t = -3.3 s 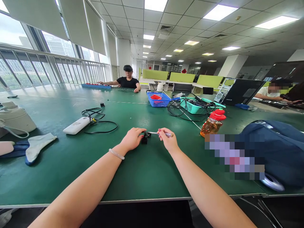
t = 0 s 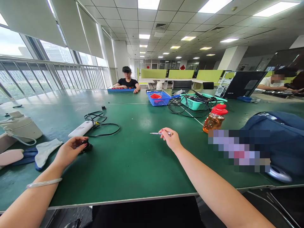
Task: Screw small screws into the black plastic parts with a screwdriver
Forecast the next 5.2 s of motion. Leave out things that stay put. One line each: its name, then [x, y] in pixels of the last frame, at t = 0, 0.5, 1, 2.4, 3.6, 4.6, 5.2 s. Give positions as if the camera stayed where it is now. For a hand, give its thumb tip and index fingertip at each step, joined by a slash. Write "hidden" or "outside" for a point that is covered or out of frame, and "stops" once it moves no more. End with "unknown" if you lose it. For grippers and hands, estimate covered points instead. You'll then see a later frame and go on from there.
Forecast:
black plastic housing: [85, 148] [84, 149] [84, 148] [79, 151] [89, 147] [85, 149] [92, 149]
left hand: [88, 143]/[85, 140] [86, 143]/[85, 138] [85, 144]/[87, 139] [83, 153]/[86, 145] [94, 147]/[97, 141] [93, 152]/[94, 144] [98, 150]/[98, 145]

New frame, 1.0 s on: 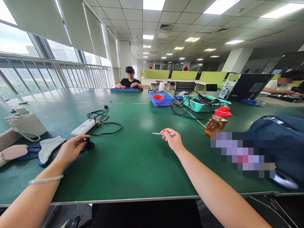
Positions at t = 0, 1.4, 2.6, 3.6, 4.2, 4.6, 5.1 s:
black plastic housing: [85, 146] [81, 148] [91, 144] [87, 147] [94, 147] [141, 145] [150, 141]
left hand: [87, 142]/[89, 137] [85, 150]/[88, 143] [96, 145]/[98, 140] [94, 150]/[96, 142] [99, 149]/[99, 144] [144, 149]/[147, 142] [154, 144]/[153, 138]

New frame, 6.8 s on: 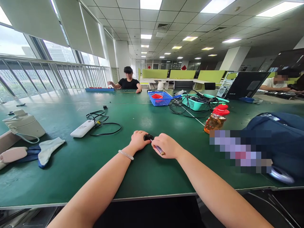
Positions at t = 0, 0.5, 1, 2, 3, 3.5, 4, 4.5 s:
small screwdriver with translucent handle: [158, 148] [158, 146] [157, 146] [159, 141] [157, 140] [160, 137] [167, 131] [161, 136]
small black plastic insert: [152, 137] [152, 138] [152, 137] [151, 136] [149, 133] [151, 133] [155, 130] [155, 130]
right hand: [154, 148]/[155, 149] [152, 144]/[155, 146] [152, 143]/[155, 146] [154, 139]/[155, 143] [153, 139]/[154, 142] [155, 135]/[156, 138] [165, 127]/[165, 132] [157, 134]/[158, 139]

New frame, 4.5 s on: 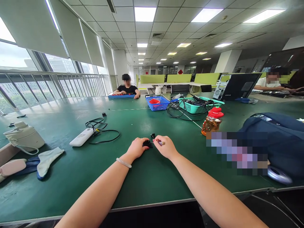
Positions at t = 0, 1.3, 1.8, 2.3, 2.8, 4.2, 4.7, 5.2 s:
small screwdriver with translucent handle: [159, 142] [165, 138] [164, 135] [162, 136] stops
black plastic housing: [147, 144] [148, 143] [148, 146] [141, 142] [145, 145] [90, 154] stops
small black plastic insert: [153, 136] [153, 136] [153, 136] [153, 136] hidden hidden [92, 156] [91, 156]
left hand: [148, 147]/[149, 140] [147, 143]/[150, 136] [144, 143]/[147, 139] [142, 144]/[143, 138] [149, 147]/[149, 143] [94, 154]/[96, 150] [87, 150]/[90, 147] [88, 152]/[91, 149]
right hand: [154, 140]/[156, 145] [164, 132]/[164, 138] [161, 135]/[162, 136] [160, 137]/[158, 137] [163, 133]/[161, 136] [161, 135]/[159, 138] stops

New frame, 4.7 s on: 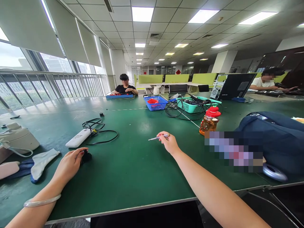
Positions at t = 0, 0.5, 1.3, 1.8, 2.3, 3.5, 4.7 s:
small screwdriver with translucent handle: [159, 137] [159, 137] [159, 137] [159, 137] [159, 137] [159, 137] [151, 153]
black plastic housing: [85, 157] [86, 157] [73, 158] [85, 155] [85, 156] [92, 154] [144, 142]
small black plastic insert: [89, 157] [88, 157] [86, 158] [90, 154] hidden [98, 153] [148, 143]
left hand: [84, 151]/[87, 148] [85, 153]/[88, 150] [78, 156]/[78, 151] [90, 156]/[90, 147] [90, 157]/[90, 149] [97, 155]/[97, 149] [145, 146]/[147, 139]
right hand: [159, 134]/[157, 137] [159, 135]/[157, 138] [159, 134]/[157, 138] [160, 134]/[157, 138] [159, 134]/[157, 138] [159, 135]/[157, 137] [145, 155]/[150, 155]

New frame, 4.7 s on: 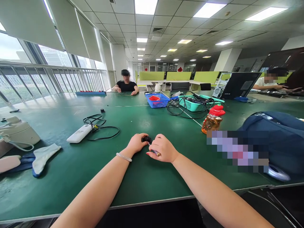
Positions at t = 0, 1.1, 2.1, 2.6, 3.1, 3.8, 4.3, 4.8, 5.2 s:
small screwdriver with translucent handle: [154, 150] [154, 149] [154, 147] [148, 156] [148, 156] [151, 151] stops
right hand: [148, 152]/[152, 152] [149, 147]/[153, 151] [150, 145]/[152, 148] [143, 155]/[147, 156] [143, 155]/[147, 156] [146, 152]/[149, 151] stops

